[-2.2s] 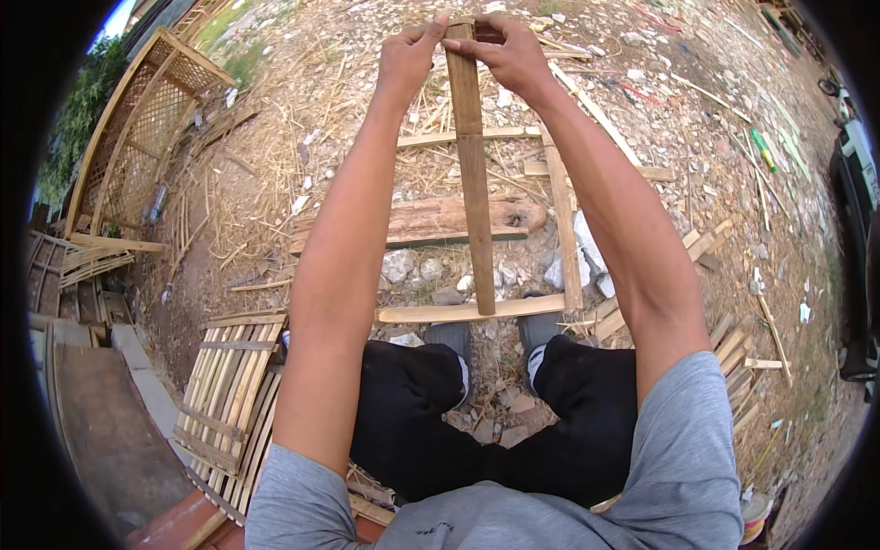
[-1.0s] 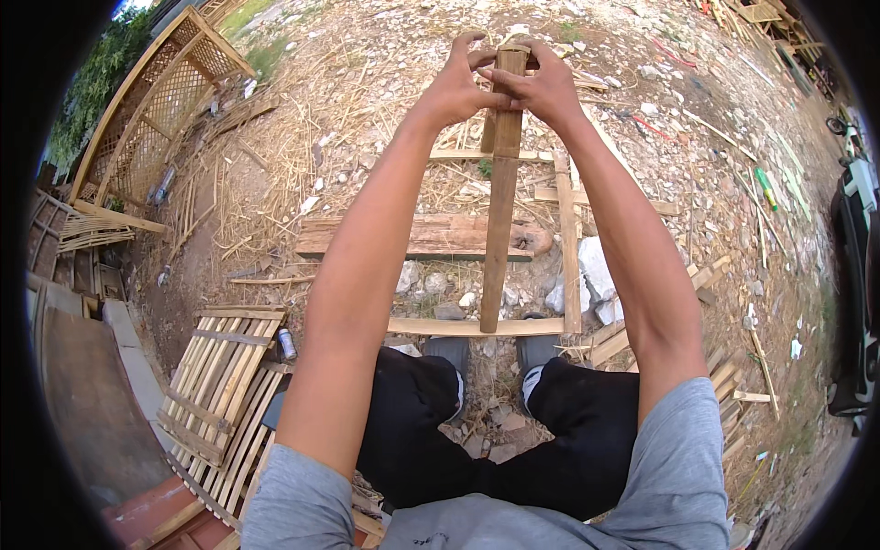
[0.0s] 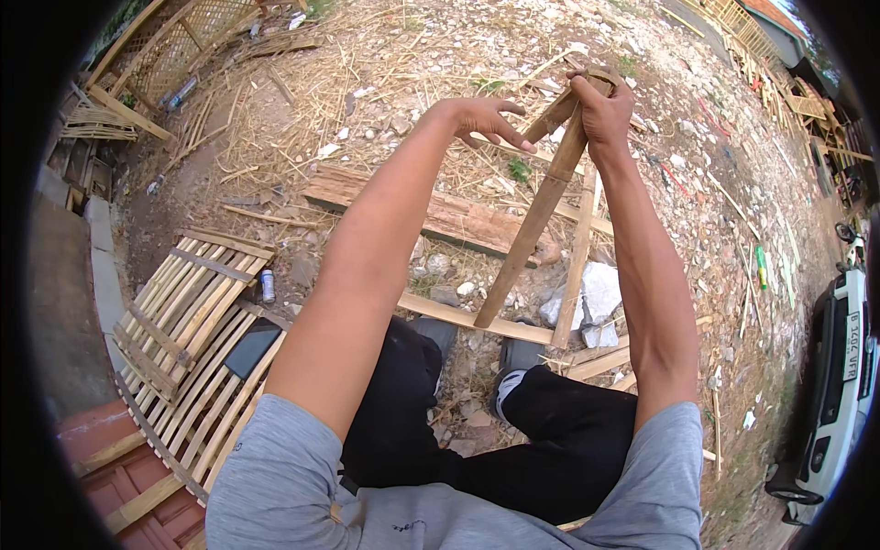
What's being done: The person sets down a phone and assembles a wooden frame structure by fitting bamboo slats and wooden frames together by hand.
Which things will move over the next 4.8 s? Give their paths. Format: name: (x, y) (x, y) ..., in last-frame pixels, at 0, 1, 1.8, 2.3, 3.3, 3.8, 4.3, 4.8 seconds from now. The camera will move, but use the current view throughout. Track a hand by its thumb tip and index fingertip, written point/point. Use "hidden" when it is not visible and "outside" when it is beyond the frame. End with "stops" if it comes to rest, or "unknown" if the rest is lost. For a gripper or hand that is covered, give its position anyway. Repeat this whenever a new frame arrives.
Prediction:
pair of bamboo slats: (542, 206) (545, 198) (532, 210) (537, 211) (525, 206) (528, 209) (594, 151) (621, 183)
left hand: (530, 152)/(518, 110) (488, 114)/(495, 108) outside/(597, 540) (526, 547)/(585, 525) (534, 457)/(578, 414) (522, 453)/(574, 406) (505, 451)/(555, 403) (507, 451)/(556, 402)
right hand: (573, 78)/(579, 73) (562, 78)/(570, 79) (563, 66)/(570, 61) (575, 69)/(583, 64) (548, 85)/(563, 78) (562, 89)/(569, 82) (660, 79)/(662, 86) (667, 102)/(678, 109)

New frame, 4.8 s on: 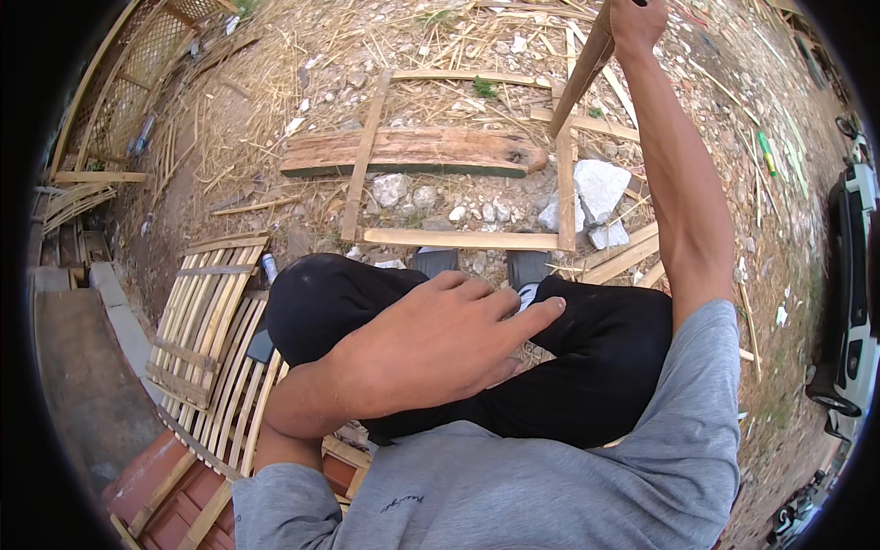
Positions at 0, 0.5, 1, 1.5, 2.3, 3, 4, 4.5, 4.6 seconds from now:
rectangular wooden frame: (465, 154) (465, 154) (465, 154) (465, 154) (465, 154) (459, 151) (454, 68) (438, 75) (444, 82)
pair of bamboo slats: (583, 69) (566, 65) (570, 63) (568, 62) (515, 65) (612, 109) hidden hidden hidden
right hand: outside outside (573, 2)/outside (561, 13)/(576, 17) (461, 13)/outside (585, 153)/(579, 147) (619, 125)/(630, 68) (578, 9)/outside (570, 13)/outside

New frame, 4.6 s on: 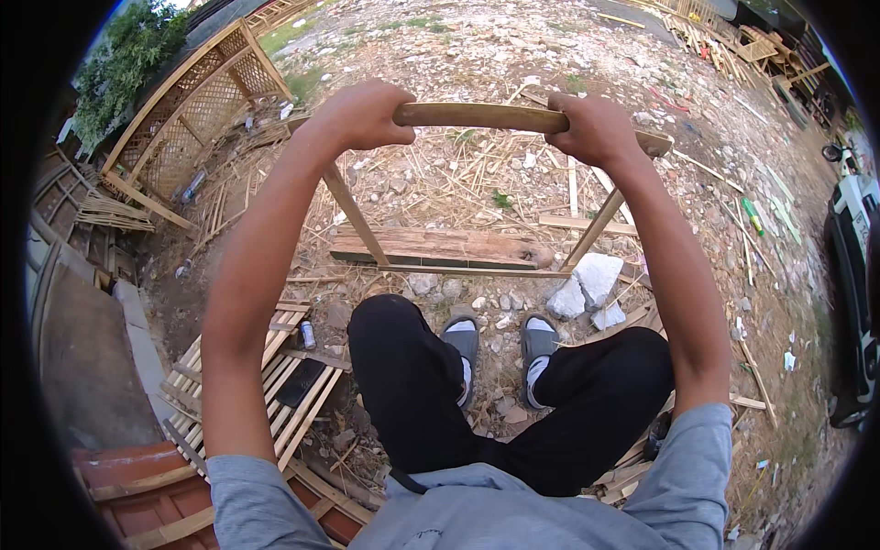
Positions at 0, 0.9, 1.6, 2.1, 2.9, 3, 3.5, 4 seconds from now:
rectangular wooden frame: (474, 190) (481, 201) (478, 204) (481, 206) (484, 208) (487, 209) (495, 198) (483, 200)
single split bamboo slat: hidden hidden hidden hidden (683, 268) (683, 268) (667, 295) (664, 294)
left hand: (406, 136)/(398, 124) (421, 143)/(423, 124) (451, 140)/(418, 138) (427, 103)/(413, 129) (384, 121)/(377, 88) (432, 153)/(428, 113) (440, 169)/(438, 120) (438, 177)/(435, 125)
right hand: (554, 135)/(560, 118) (549, 151)/(553, 135) (547, 156)/(552, 138) (552, 156)/(558, 144) (548, 156)/(555, 146) (546, 156)/(553, 142) (628, 333)/(651, 326) (619, 351)/(647, 346)

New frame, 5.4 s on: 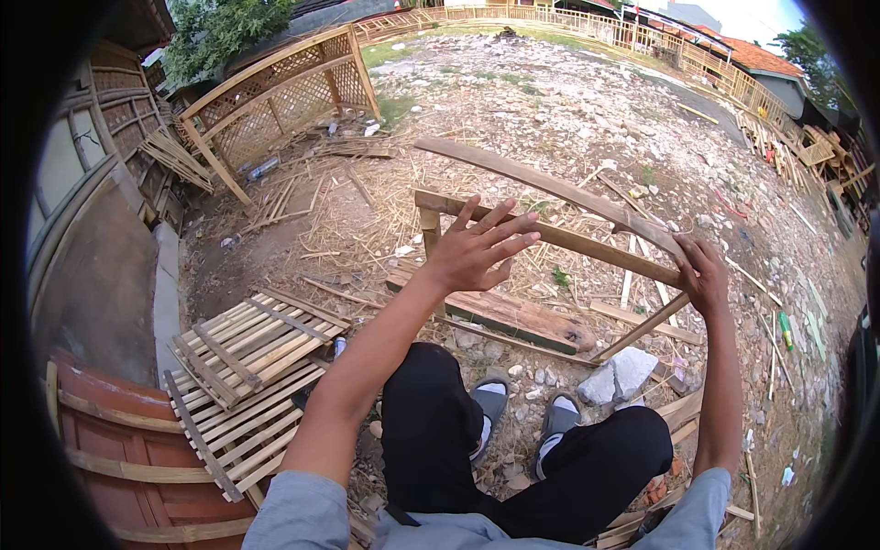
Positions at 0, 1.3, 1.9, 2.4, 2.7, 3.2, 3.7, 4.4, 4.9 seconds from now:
rectangular wooden frame: (536, 286) (557, 286) (564, 289) (567, 294) (570, 299) (568, 296) (560, 295) (557, 288) (557, 285)
single split bamboo slat: (557, 188) (601, 224) (613, 228) (614, 242) (616, 248) (613, 243) (598, 244) (595, 234) (597, 222)
left hand: (508, 258)/(534, 234) (487, 220)/(461, 182) (482, 215)/(461, 183) (479, 226)/(454, 194) (472, 231)/(453, 196) (444, 228)/(432, 192) (431, 216)/(418, 176) (427, 187)/(425, 180) (444, 180)/(438, 159)
right hand: (679, 260)/(679, 236) (703, 249)/(696, 249) (720, 263)/(707, 256) (723, 274)/(709, 272) (728, 279)/(709, 281) (733, 276)/(705, 279) (732, 281)/(704, 283) (722, 267)/(703, 275) (709, 254)/(701, 260)

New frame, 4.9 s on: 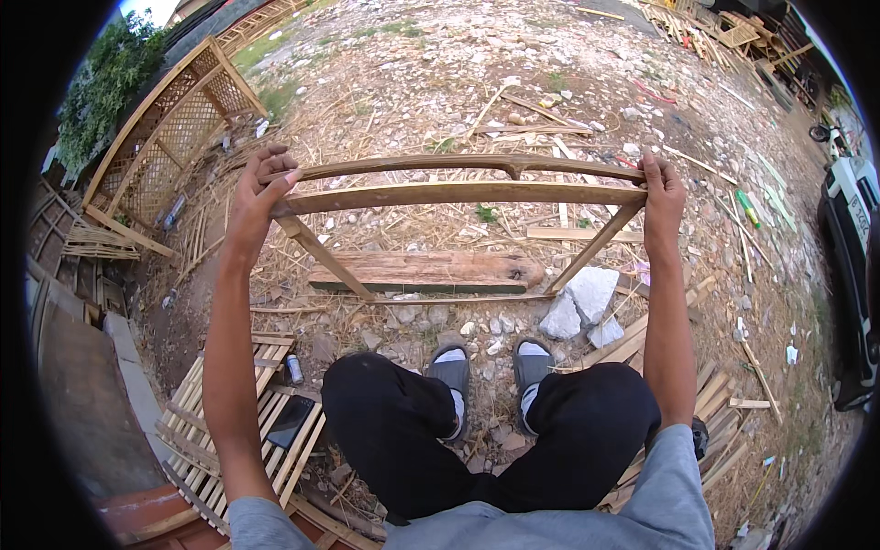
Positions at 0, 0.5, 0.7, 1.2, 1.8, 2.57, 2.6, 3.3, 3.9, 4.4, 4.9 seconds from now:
left hand: (293, 173)/(286, 150) (287, 155)/(281, 152) (254, 155)/(267, 159) (234, 171)/(264, 177) (233, 162)/(264, 179) (249, 140)/(276, 165) (250, 140)/(277, 165) (249, 145)/(274, 169) (245, 148)/(271, 166) (232, 166)/(264, 183) (231, 171)/(261, 186)
right hand: (647, 154)/(639, 163) (650, 154)/(641, 163) (659, 158)/(640, 165) (671, 166)/(651, 173) (672, 168)/(654, 180) (662, 160)/(651, 170) (662, 159)/(650, 169) (660, 164)/(652, 168) (669, 165)/(650, 166) (675, 172)/(652, 174) (675, 175)/(654, 174)

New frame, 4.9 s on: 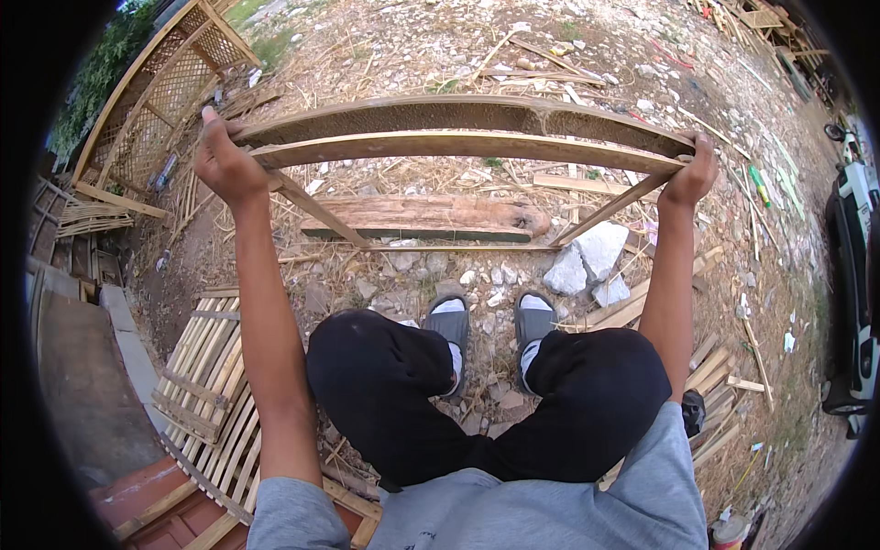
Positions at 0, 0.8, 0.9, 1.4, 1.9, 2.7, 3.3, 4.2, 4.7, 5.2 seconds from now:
rectangular wooden frame: (465, 195) (466, 219) (470, 223) (493, 229) (495, 236) (489, 239) (488, 236) (454, 206) stops
single split bamboo slat: (474, 113) (470, 148) (476, 157) (494, 183) (495, 194) (492, 198) (491, 197) (466, 150) (476, 156) (496, 201)
left hand: (207, 115)/(240, 129) (190, 166)/(225, 176) (187, 179)/(224, 186) (172, 217)/(204, 205) (177, 231)/(205, 219) (178, 230)/(207, 221) (178, 230)/(204, 215) (188, 145)/(244, 138) (238, 173)/(302, 159) (337, 184)/(367, 194)
right hand: (703, 137)/(680, 132) (713, 170)/(689, 159) (718, 180)/(695, 165) (731, 210)/(705, 192) (730, 217)/(706, 200) (725, 223)/(707, 204) (721, 219)/(707, 193) (710, 162)/(685, 153) (695, 147)/(690, 137) (682, 159)/(676, 144)

